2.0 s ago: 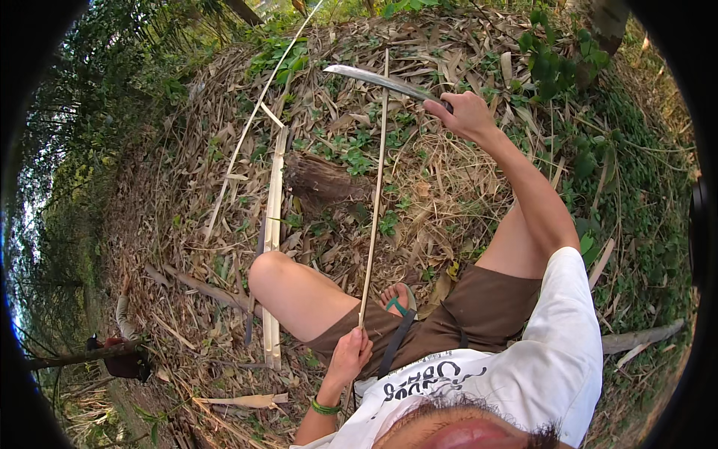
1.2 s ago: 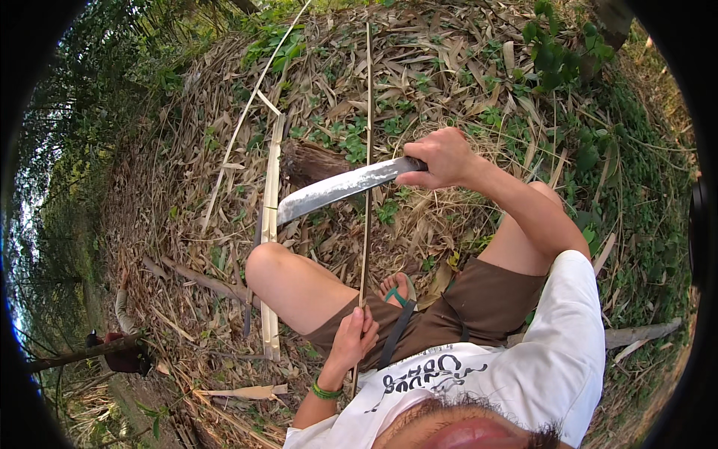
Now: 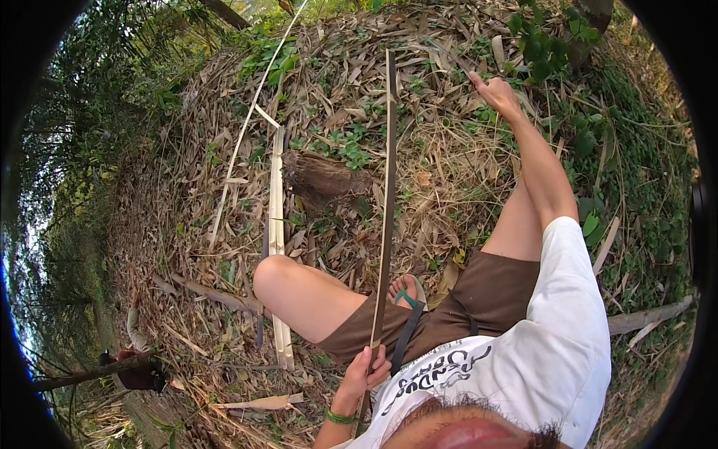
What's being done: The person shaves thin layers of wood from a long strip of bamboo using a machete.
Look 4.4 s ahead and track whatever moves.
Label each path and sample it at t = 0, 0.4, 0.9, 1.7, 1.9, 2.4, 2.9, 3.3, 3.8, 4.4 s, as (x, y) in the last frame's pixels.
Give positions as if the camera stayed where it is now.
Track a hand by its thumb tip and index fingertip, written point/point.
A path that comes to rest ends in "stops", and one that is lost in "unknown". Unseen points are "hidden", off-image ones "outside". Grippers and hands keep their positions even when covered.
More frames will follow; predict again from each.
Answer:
steel machete: (458, 62) (434, 44) (368, 89) (337, 219) (334, 230) (335, 205) (343, 159) (346, 156) (356, 124) (352, 209)
long dark-skinned bamboo strip: (387, 230) (365, 210) (361, 197) (343, 181) (337, 185) (345, 184) (358, 197) (363, 199) (367, 212) (360, 190)
left hand: (364, 345)/(375, 367) (349, 330)/(365, 355) (349, 284)/(365, 312) (341, 221)/(360, 242) (334, 220)/(355, 243) (337, 223)/(362, 248) (348, 230)/(370, 256) (353, 250)/(372, 277) (355, 271)/(374, 298) (348, 270)/(364, 298)
right hand: (466, 73)/(487, 97) (451, 65)/(468, 93) (408, 111)/(427, 119) (373, 221)/(400, 192) (368, 233)/(395, 202) (369, 218)/(401, 192) (375, 179)/(406, 163) (382, 170)/(412, 158) (391, 138)/(422, 133) (380, 213)/(408, 184)

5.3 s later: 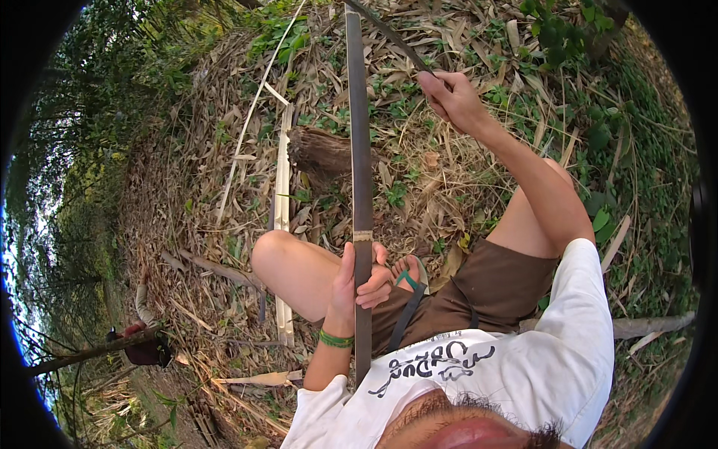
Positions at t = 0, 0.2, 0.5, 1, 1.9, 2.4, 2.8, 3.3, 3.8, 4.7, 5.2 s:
steel machete: (398, 42) (387, 55) (407, 64) (374, 70) (333, 133) (329, 185) (337, 130) (335, 204) (342, 202) (335, 201) (346, 121)
long dark-skinned bamboo strip: (361, 180) (370, 173) (378, 173) (369, 172) (350, 162) (348, 152) (355, 155) (347, 153) (349, 154) (345, 159) (351, 178)
left hand: (343, 242)/(370, 264) (351, 240)/(381, 255) (357, 233)/(384, 252) (363, 221)/(372, 207) (353, 205)/(349, 183) (353, 201)/(345, 176) (358, 207)/(351, 182) (349, 208)/(345, 183) (355, 212)/(349, 186) (351, 229)/(343, 202) (350, 256)/(343, 225)
right hand: (421, 76)/(432, 106) (397, 99)/(406, 112) (390, 102)/(390, 100) (399, 99)/(411, 128) (376, 155)/(403, 141) (372, 186)/(404, 167) (379, 150)/(410, 136) (376, 203)/(404, 171) (383, 199)/(411, 165) (376, 197)/(407, 167) (393, 137)/(423, 125)

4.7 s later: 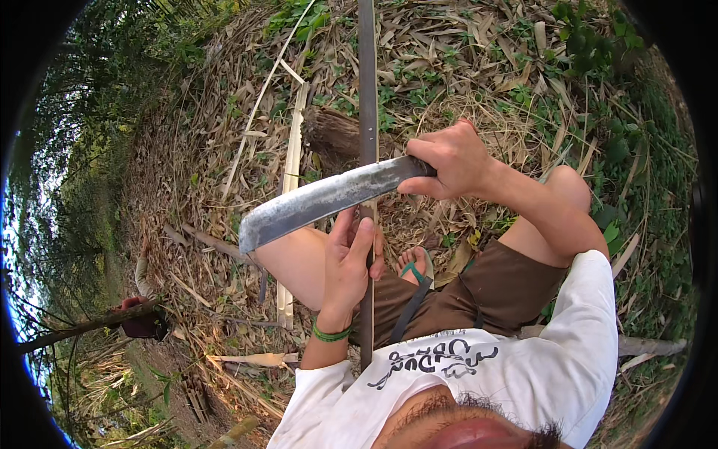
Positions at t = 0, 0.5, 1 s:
steel machete: (353, 186) (372, 104) (374, 87)
long dark-skinned bamboo strip: (368, 144) (373, 165) (376, 173)
left hand: (368, 219)/(362, 188) (364, 246)/(358, 212) (364, 270)/(359, 233)
right hand: (398, 187)/(432, 160) (420, 127)/(451, 118) (427, 110)/(452, 111)

